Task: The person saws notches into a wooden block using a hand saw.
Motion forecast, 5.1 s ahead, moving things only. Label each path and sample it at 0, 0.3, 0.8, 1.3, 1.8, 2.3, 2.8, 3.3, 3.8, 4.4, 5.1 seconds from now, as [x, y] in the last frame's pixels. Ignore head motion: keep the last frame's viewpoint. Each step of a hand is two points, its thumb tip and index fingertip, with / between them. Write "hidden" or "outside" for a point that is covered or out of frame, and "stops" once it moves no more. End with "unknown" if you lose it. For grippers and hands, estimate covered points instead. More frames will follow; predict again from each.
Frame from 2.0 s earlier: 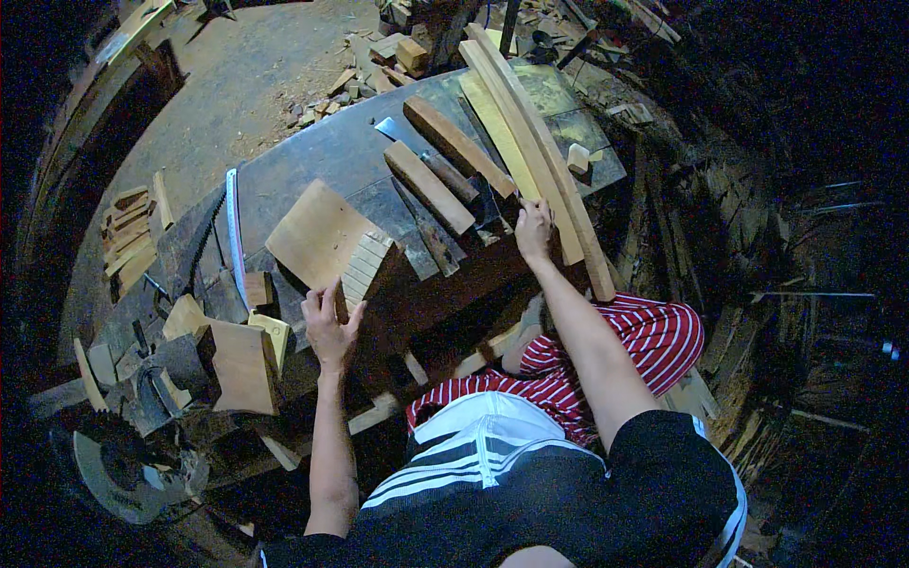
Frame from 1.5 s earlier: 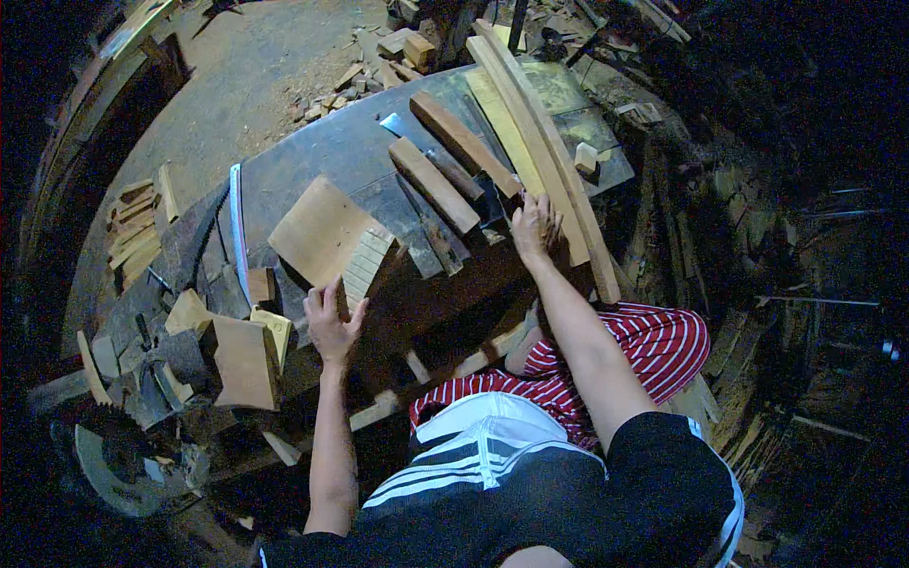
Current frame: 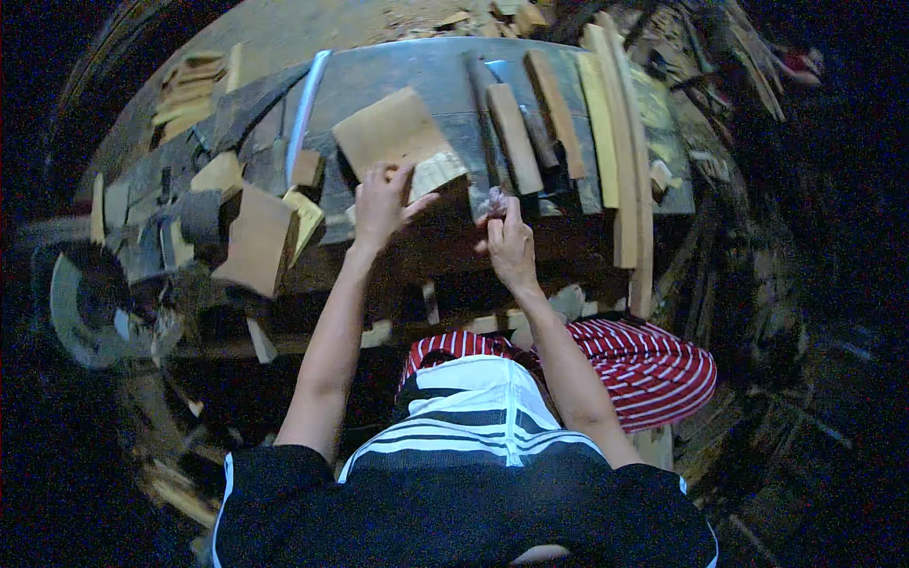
thin hand saw blade with cloth-wrapped handle: [486, 142] [462, 149] [465, 186] [466, 166] [465, 164] [458, 153] [446, 127] [446, 128] [457, 138] [473, 172] [453, 128]
left hand: [431, 196]/[411, 166] [431, 167]/[421, 157] [436, 171]/[424, 164] [442, 163]/[434, 163] [440, 159]/[433, 155] [439, 155]/[431, 153] [435, 150]/[427, 150] [433, 149]/[425, 147] [436, 152]/[431, 148] [438, 147]/[430, 142] [435, 142]/[427, 138]
right hand: [494, 217]/[495, 206] [490, 226]/[492, 214] [497, 245]/[501, 237] [499, 225]/[496, 224] [489, 220]/[488, 218] [483, 207]/[476, 205] [476, 200]/[471, 195] [476, 193]/[471, 191] [477, 198]/[476, 198] [494, 236]/[490, 233] [478, 195]/[476, 191]

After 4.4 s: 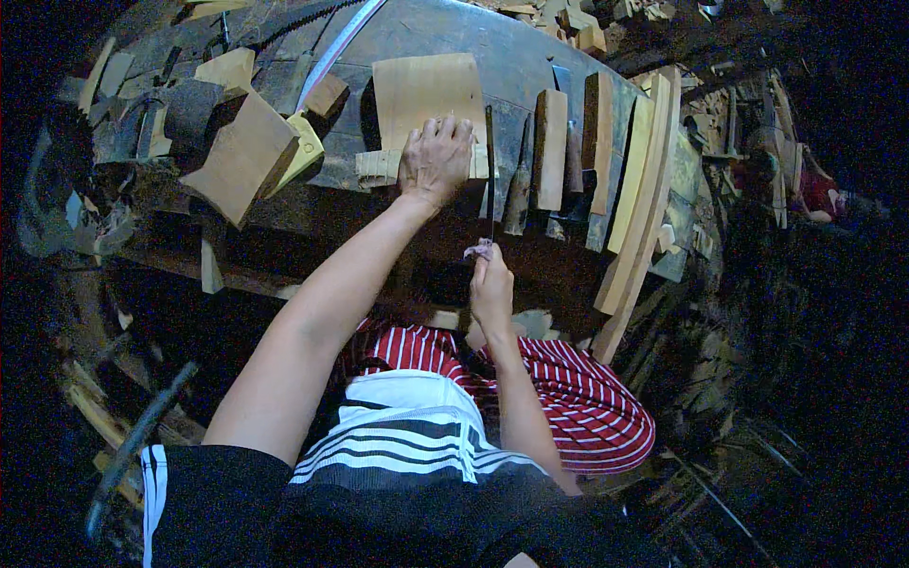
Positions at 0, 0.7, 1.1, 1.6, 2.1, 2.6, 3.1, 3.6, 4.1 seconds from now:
thin hand saw blade with cloth-wrapped handle: [491, 179] [490, 127] [491, 127] [487, 115] [487, 125] [492, 140] [493, 140] [485, 138] [488, 131]
right hand: [487, 251]/[485, 245] [487, 203]/[486, 198] [486, 202]/[485, 197] [491, 190]/[487, 186] [488, 205]/[486, 200] [483, 214]/[481, 208] [480, 215]/[481, 210] [485, 211]/[484, 206] [485, 207]/[484, 205]

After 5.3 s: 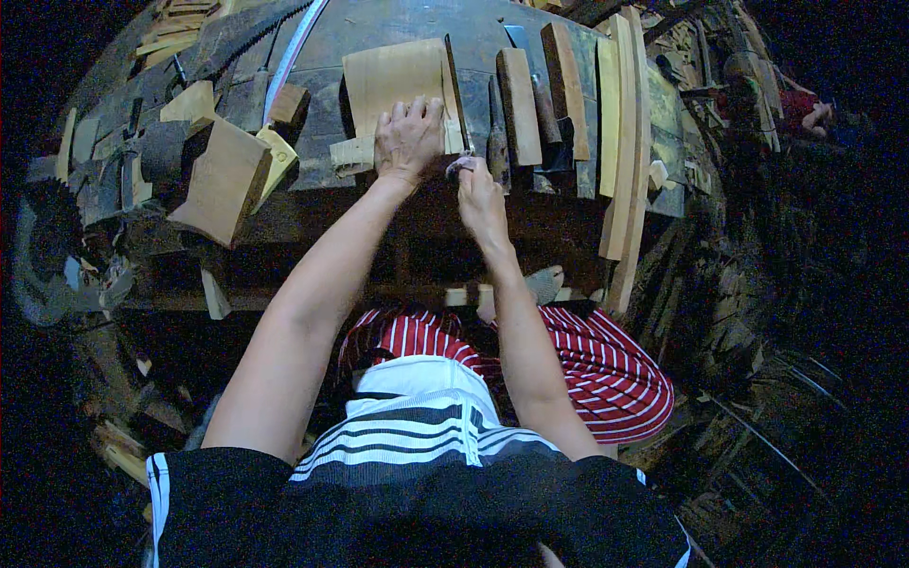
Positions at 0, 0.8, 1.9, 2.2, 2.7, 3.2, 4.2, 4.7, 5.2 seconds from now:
thin hand saw blade with cloth-wrapped handle: [459, 99] [452, 64] [456, 93] [453, 77] [455, 83] [463, 111] [464, 122] [460, 98] [456, 79]
wide curved wooden block with notched edge: [398, 102] [390, 81] [393, 86] stops
left hand: [440, 117]/[432, 108] [435, 89]/[422, 82] [439, 97]/[428, 91] stops
right hand: [467, 167]/[465, 171] [460, 135]/[460, 132] [471, 170]/[469, 167] [470, 161]/[470, 154] [472, 169]/[471, 163] [474, 183]/[470, 179] [469, 192]/[469, 180] [470, 174]/[468, 166] [465, 164]/[465, 158]

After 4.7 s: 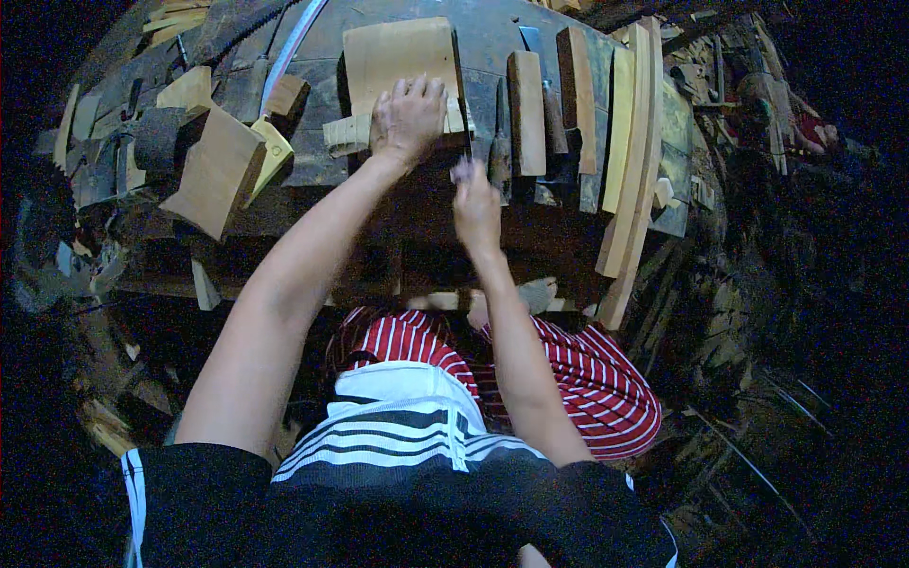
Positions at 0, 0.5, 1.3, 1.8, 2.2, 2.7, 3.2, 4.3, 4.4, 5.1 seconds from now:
thin hand saw blade with cloth-wrapped handle: [463, 99] [460, 81] [465, 103] [462, 78] [462, 89] [463, 85] [464, 88] [465, 131] [466, 141] [465, 90]
right hand: [468, 179]/[466, 170] [463, 168]/[464, 162] [466, 185]/[466, 173] [463, 166]/[461, 159] [467, 172]/[464, 165] [463, 166]/[466, 160] [468, 163]/[479, 157] [472, 219]/[479, 212] [469, 220]/[477, 214] [464, 179]/[472, 170]

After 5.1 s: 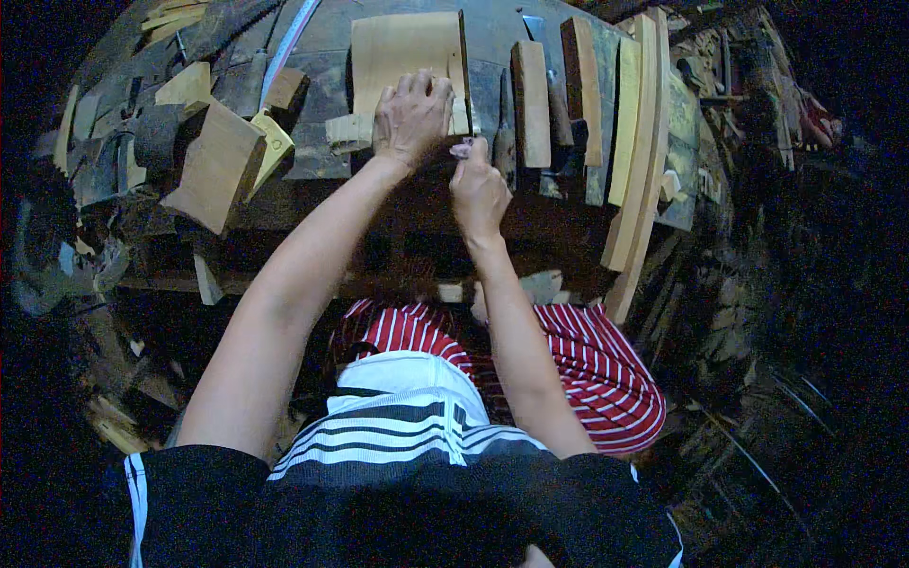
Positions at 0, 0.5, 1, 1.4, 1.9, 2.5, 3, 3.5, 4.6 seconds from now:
thin hand saw blade with cloth-wrapped handle: [466, 80] [468, 103] [470, 128] [471, 127] [472, 121] [469, 76] [469, 81] [475, 101] [474, 85]
right hand: [466, 169]/[474, 160] [465, 188]/[475, 181] [468, 192]/[473, 184] [467, 188]/[472, 183] [470, 188]/[474, 179] [470, 158]/[478, 150] [470, 162]/[477, 154] [471, 188]/[478, 172] [474, 171]/[482, 162]

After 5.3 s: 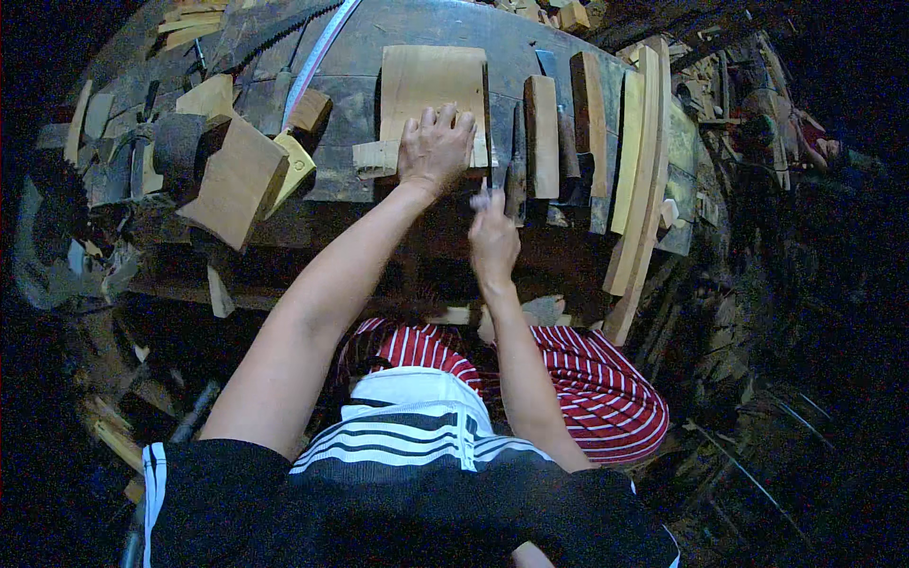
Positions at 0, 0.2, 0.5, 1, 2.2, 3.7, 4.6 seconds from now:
thin hand saw blade with cloth-wrapped handle: [489, 131] [490, 151] [496, 126] [498, 113] [489, 156] [495, 104] [496, 108]
right hand: [483, 207]/[490, 200] [485, 223]/[493, 215] [485, 200]/[489, 195] [493, 191]/[502, 185] [487, 228]/[496, 221] [491, 185]/[498, 179] [494, 187]/[500, 178]

